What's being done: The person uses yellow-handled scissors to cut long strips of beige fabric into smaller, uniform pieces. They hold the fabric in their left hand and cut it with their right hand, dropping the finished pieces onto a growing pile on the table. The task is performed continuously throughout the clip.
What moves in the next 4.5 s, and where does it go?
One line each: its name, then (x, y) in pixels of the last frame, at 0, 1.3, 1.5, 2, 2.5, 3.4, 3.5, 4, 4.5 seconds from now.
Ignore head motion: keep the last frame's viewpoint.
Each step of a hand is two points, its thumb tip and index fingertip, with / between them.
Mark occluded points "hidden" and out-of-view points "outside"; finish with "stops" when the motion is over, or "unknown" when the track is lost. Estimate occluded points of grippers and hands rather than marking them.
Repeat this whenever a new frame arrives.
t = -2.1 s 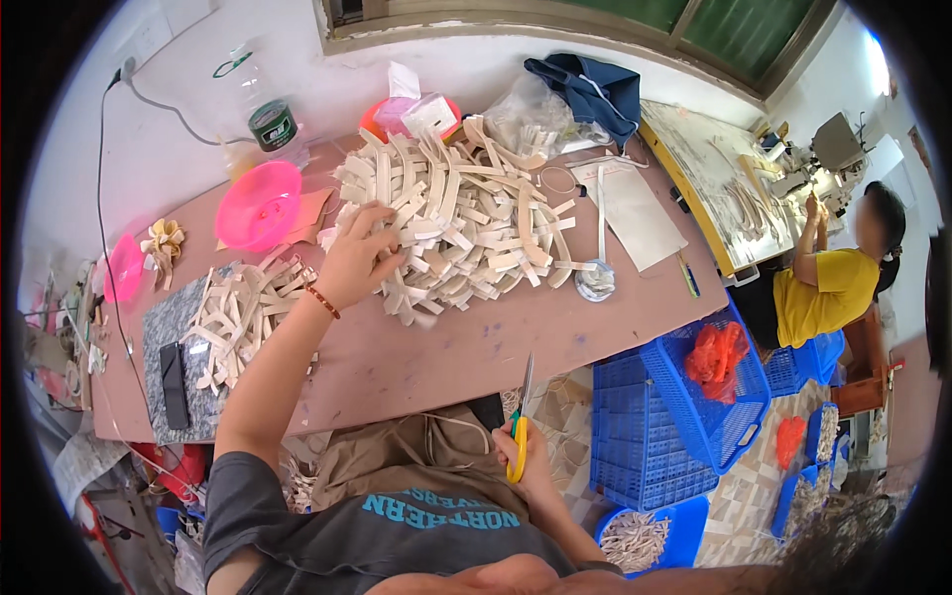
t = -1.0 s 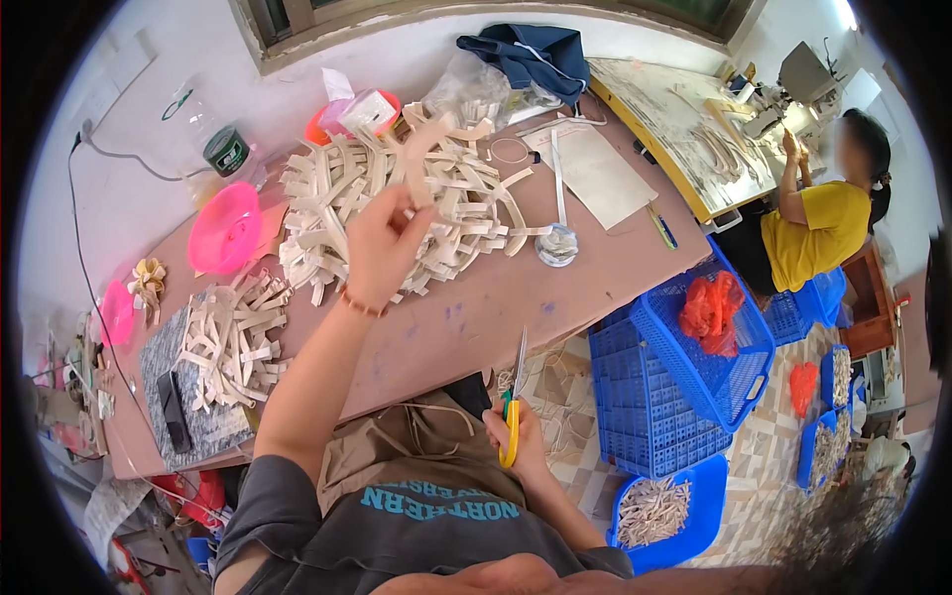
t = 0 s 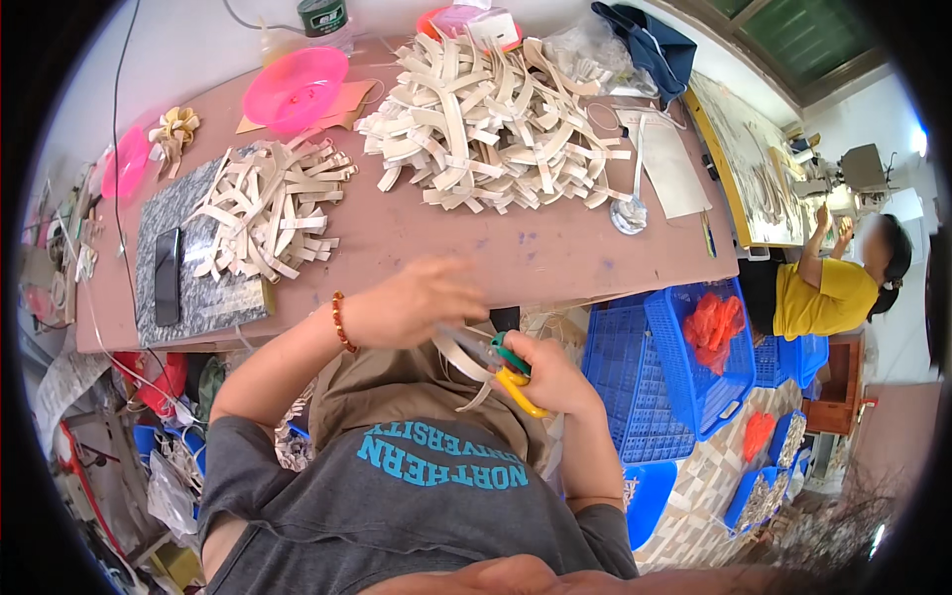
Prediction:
yellow and green handled scissors: (495, 366) (659, 250) (651, 289) (479, 376) (472, 375) (480, 387) (480, 388) (486, 392) (489, 397)
beige branched strap with buckle: (458, 357) (405, 270) (407, 264) (404, 264) (407, 270) (408, 272) (411, 274) (414, 282) (417, 287)
left hand: (453, 325)/(477, 311) (423, 298)/(430, 278) (430, 292)/(436, 275) (433, 290)/(436, 272) (434, 295)/(434, 276) (429, 308)/(435, 286) (433, 311)/(439, 291) (429, 312)/(443, 299) (435, 330)/(449, 316)
right hand: (495, 382)/(504, 360) (652, 257)/(682, 264) (631, 294)/(646, 295) (483, 397)/(458, 394) (486, 401)/(450, 397) (474, 409)/(468, 416) (474, 410)/(468, 415) (476, 415)/(480, 415) (475, 420)/(480, 420)

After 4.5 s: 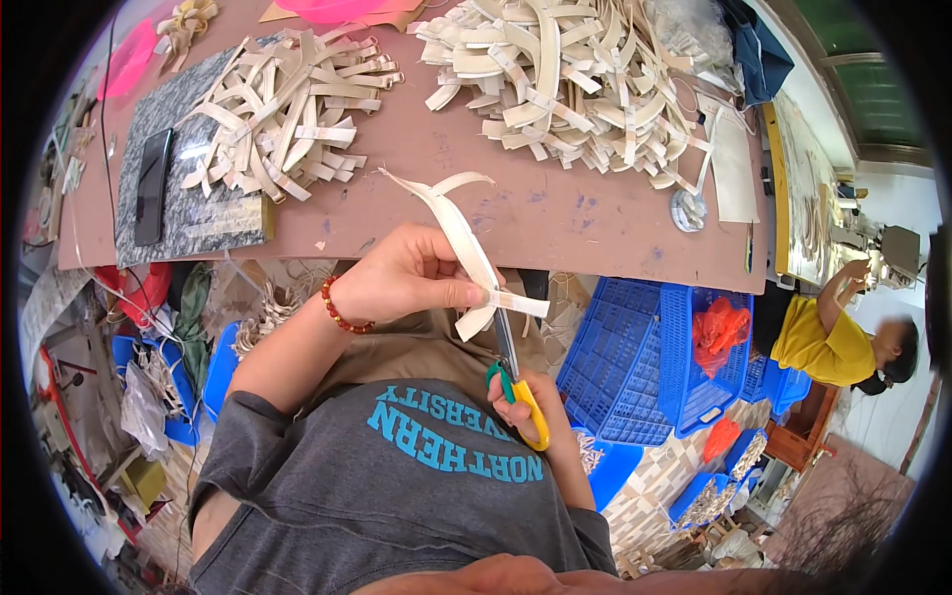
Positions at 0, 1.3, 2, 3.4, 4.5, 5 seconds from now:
beige branched strap with buckle: (464, 242) (485, 247) (485, 255) (488, 284) (484, 290) (485, 294)
left hand: (479, 301)/(498, 285) (487, 292)/(507, 260) (490, 298)/(511, 261) (481, 290)/(501, 256) (482, 265)/(488, 239) (479, 268)/(486, 244)
right hand: (496, 401)/(495, 395) (521, 395)/(476, 379) (503, 393)/(485, 388) (496, 388)/(483, 386) stops

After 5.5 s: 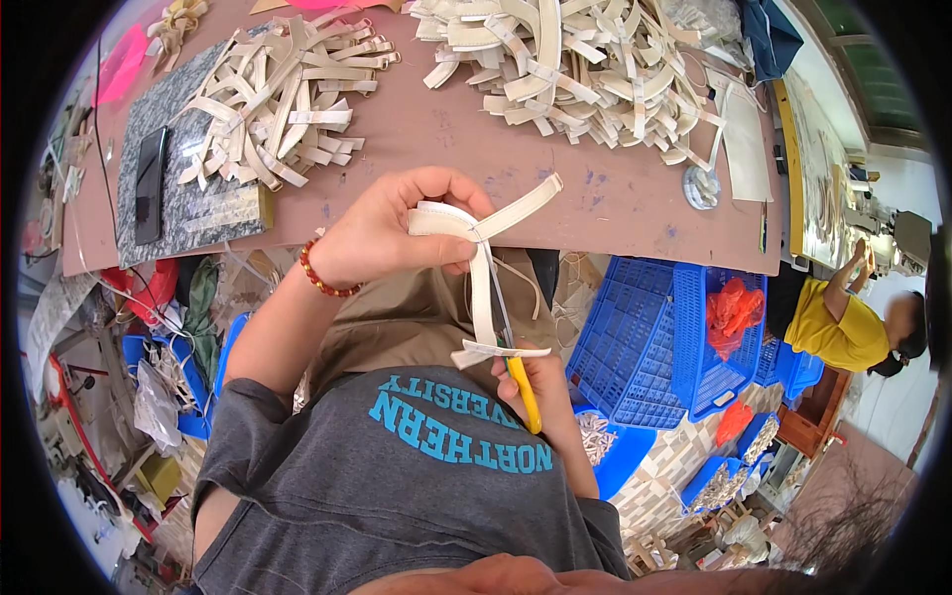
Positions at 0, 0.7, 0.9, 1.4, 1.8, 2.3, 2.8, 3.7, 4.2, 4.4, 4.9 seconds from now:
beige branched strap with buckle: (480, 278) (483, 282) (485, 284) (482, 290) (480, 294) (478, 301) (487, 296) (479, 310) (478, 312) (481, 313) (468, 319)
left hand: (471, 250)/(483, 224) (466, 262)/(464, 257) (467, 263)/(465, 262) (460, 272)/(464, 271) (461, 277)/(460, 280) (467, 280)/(458, 251) (484, 270)/(486, 227) (487, 287)/(483, 234) (488, 287)/(481, 234) (489, 287)/(483, 234) (481, 296)/(477, 244)
right hand: (485, 383)/(497, 370) (490, 386)/(500, 368) (497, 387)/(503, 370) (494, 390)/(504, 374) (492, 388)/(531, 355) (496, 383)/(538, 357) (493, 382)/(521, 359) (539, 391)/(482, 365) (531, 384)/(486, 365) (532, 386)/(488, 368) (534, 407)/(499, 379)

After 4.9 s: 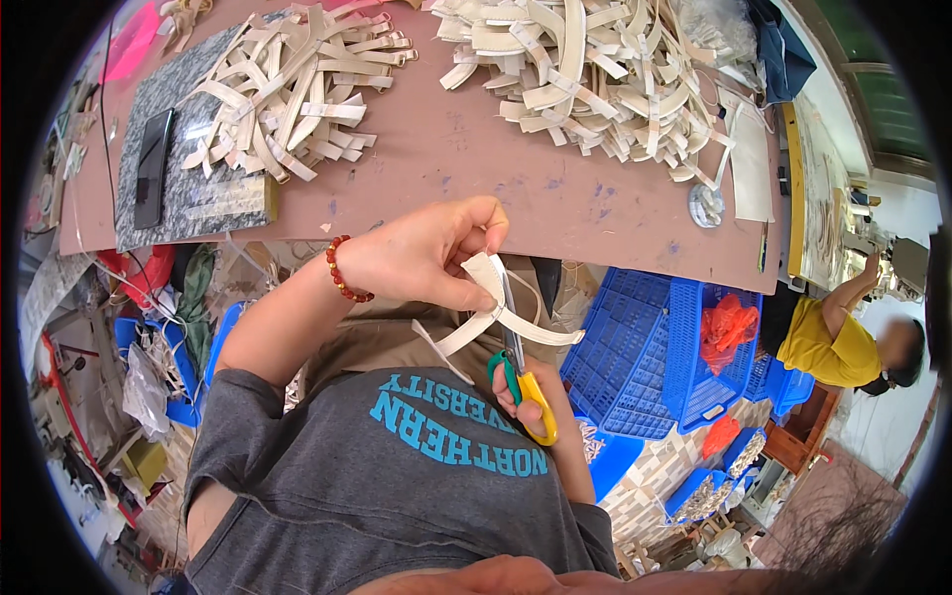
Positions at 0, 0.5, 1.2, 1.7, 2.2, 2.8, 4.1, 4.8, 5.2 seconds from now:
yellow and green handled scissors: (516, 369) (517, 365) (533, 350) (589, 329) (559, 337) (511, 355) (546, 342) (539, 343) (536, 340)
beige branched strap with buckle: (474, 327) (470, 342) (481, 314) (508, 270) (508, 278) (508, 272) (457, 255) (429, 235) (415, 226)
left hand: (489, 305)/(488, 252) (478, 320)/(490, 274) (487, 288)/(505, 249) (481, 222)/(494, 205) (490, 256)/(498, 247) (488, 267)/(490, 240) (460, 234)/(494, 220) (454, 202)/(497, 187) (433, 196)/(476, 173)
right hand: (535, 416)/(498, 385) (504, 378)/(499, 383) (506, 381)/(511, 370) (539, 355)/(539, 323) (527, 383)/(517, 339) (508, 405)/(492, 362) (535, 374)/(513, 351) (519, 369)/(511, 349) (496, 355)/(509, 351)

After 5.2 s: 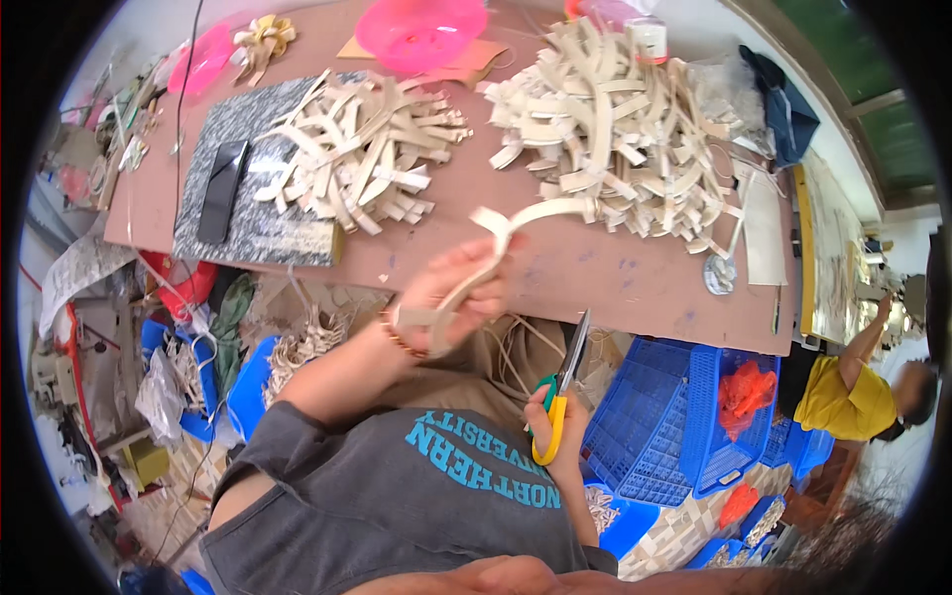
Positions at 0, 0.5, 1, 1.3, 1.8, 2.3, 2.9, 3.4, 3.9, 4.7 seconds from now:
yellow and green handled scissors: (559, 393) (556, 376) (544, 375) (548, 376) (551, 376) (545, 392) (546, 393) (548, 401) (542, 408) (545, 414)
beige branched strap with buckle: (472, 280) (346, 162) stops
beige branched strap with cross tab: (601, 126) (601, 126) (601, 126) (580, 181) (565, 258) (530, 250) (530, 257) (530, 261) (529, 273) (533, 291)
left hand: (483, 259)/(518, 243) (462, 134)/(464, 109) (590, 184)/(577, 148) (569, 237)/(570, 219) (549, 315)/(572, 289) (548, 303)/(553, 278) (552, 314)/(556, 286) (549, 309)/(556, 289) (539, 316)/(551, 304) (533, 353)/(547, 338)
right hand: (523, 404)/(535, 401) (525, 388)/(537, 392) (518, 388)/(532, 391) (521, 391)/(528, 393) (530, 393)/(524, 393) (551, 435)/(513, 401) (551, 434)/(516, 402) (536, 428)/(524, 424) (533, 433)/(520, 432) (537, 440)/(530, 440)

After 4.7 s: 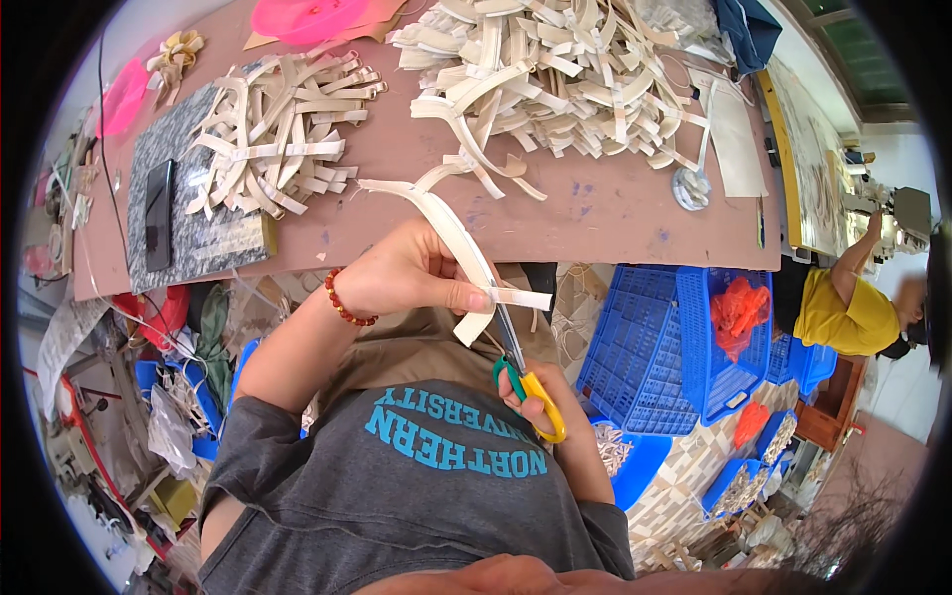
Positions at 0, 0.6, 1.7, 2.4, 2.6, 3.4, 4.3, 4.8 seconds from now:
beige branched strap with cross tab: (458, 239) (464, 242) (470, 246) (471, 247) (470, 247) (481, 263) (492, 279) (494, 279)
left hand: (481, 308)/(496, 287) (486, 298)/(501, 276) (487, 295)/(500, 263) (485, 298)/(501, 269) (484, 298)/(500, 269) (484, 285)/(502, 258) (480, 261)/(485, 237) (482, 263)/(488, 243)
right hand: (511, 400)/(508, 399) (512, 392)/(507, 389) (536, 409)/(487, 371) (511, 401)/(502, 388) (508, 395)/(504, 388) (523, 396)/(483, 361) (515, 394)/(487, 366) (522, 391)/(479, 358)

